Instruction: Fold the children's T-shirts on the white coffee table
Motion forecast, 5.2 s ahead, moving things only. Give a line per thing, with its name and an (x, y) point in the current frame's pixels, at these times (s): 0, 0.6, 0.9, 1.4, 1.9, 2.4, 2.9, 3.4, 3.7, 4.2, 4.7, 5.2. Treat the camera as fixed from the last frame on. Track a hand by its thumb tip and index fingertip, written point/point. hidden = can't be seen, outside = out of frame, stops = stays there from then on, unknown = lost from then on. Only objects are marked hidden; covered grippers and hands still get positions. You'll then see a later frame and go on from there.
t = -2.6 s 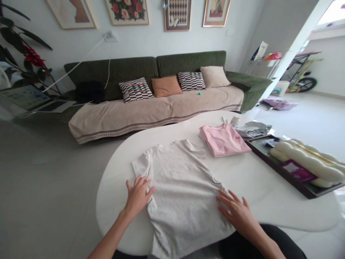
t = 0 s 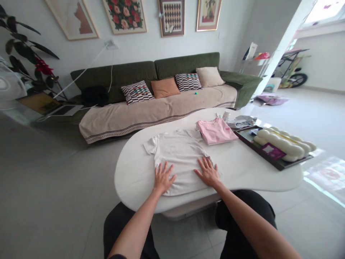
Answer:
light grey T-shirt with blue lettering: (181, 160) (181, 160) (181, 160) (185, 163) (187, 160) (192, 160) (190, 164) (188, 163) (190, 161) (191, 167) (191, 166) (186, 168)

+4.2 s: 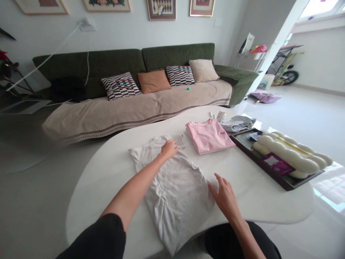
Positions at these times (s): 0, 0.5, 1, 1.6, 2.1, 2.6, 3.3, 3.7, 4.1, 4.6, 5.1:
light grey T-shirt with blue lettering: (175, 189) (174, 188) (168, 191) (168, 186) (169, 191) (168, 204) (167, 186) (167, 187) (167, 185) (164, 199) (156, 181)
left hand: (178, 147)/(176, 146) (164, 142)/(165, 141) (148, 151)/(146, 143) (166, 147)/(161, 140) (175, 177)/(170, 159) outside/(179, 251) (148, 168)/(148, 164) (148, 164)/(144, 157) (147, 166)/(145, 162) (141, 183)/(141, 175) (147, 228)/(156, 207)
right hand: (211, 184)/(214, 175) (209, 195)/(201, 191) (206, 208)/(191, 196) (189, 204)/(188, 185) (197, 226)/(195, 191) (215, 253)/(196, 242) (177, 162)/(178, 164) (176, 161)/(178, 152) (175, 163)/(174, 153) (167, 163)/(169, 165) (193, 169)/(185, 161)

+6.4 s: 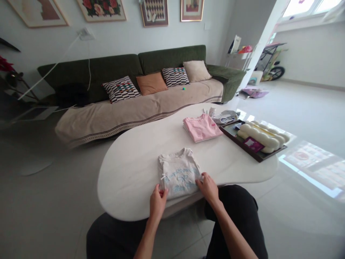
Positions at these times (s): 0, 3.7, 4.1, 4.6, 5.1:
white T-shirt with cartoon print: hidden (93, 164) (175, 159) (188, 154) (189, 163)
left hand: (165, 189)/(161, 184) (72, 139)/(61, 127) (162, 138)/(162, 131) (166, 169)/(168, 165) (176, 194)/(173, 178)
right hand: (199, 180)/(201, 177) (137, 154)/(135, 150) (187, 141)/(187, 141) (207, 172)/(204, 174) (223, 176)/(218, 176)

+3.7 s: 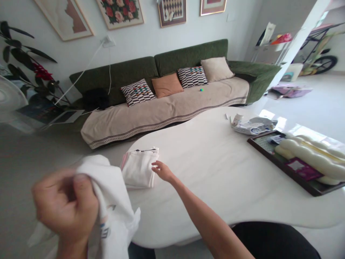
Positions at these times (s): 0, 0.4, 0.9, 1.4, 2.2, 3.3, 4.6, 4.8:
white T-shirt with cartoon print: (108, 209) (197, 183) (210, 173) (211, 187) (206, 147) (204, 165) (202, 158) (202, 159)
left hand: (86, 176)/(74, 162) (184, 159)/(183, 150) (184, 189)/(186, 184) (197, 226)/(194, 203) (165, 168)/(169, 164) (165, 129)/(165, 131) (167, 173)/(169, 169) (164, 170)/(167, 166)
right hand: (153, 170)/(151, 165) (214, 165)/(213, 163) (237, 202)/(233, 204) (264, 217)/(256, 214) (281, 164)/(267, 158) unknown

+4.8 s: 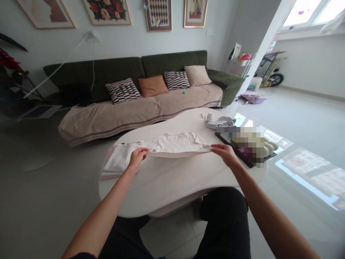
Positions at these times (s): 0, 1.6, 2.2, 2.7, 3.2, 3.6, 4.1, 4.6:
white T-shirt with cartoon print: (177, 145) (179, 134) (185, 152) (185, 160) stops
left hand: (146, 153)/(149, 151) (143, 109)/(144, 112) (164, 175)/(167, 177) (173, 162)/(176, 158) (174, 162)/(173, 154) stops
right hand: (211, 149)/(211, 147) (213, 104)/(215, 107) (218, 168)/(214, 165) (212, 162)/(207, 161) (197, 152)/(196, 149) (191, 135)/(188, 135) (200, 132)/(204, 131) (198, 137)/(201, 134)

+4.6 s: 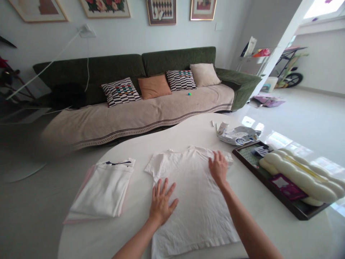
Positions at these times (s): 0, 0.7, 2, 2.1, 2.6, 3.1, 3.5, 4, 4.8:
left hand: (176, 200)/(175, 184) (176, 200)/(175, 184) (165, 164)/(165, 158) (168, 166)/(166, 158) (168, 168)/(168, 158) (171, 172)/(170, 162) (181, 244)/(180, 218) (151, 257)/(155, 250) (142, 176)/(141, 174)
right hand: (211, 160)/(214, 154) (173, 160)/(172, 154) (168, 162)/(168, 154) (169, 161)/(169, 153) (177, 186)/(177, 174) (230, 213)/(233, 197) (218, 220)/(221, 203) outside outside

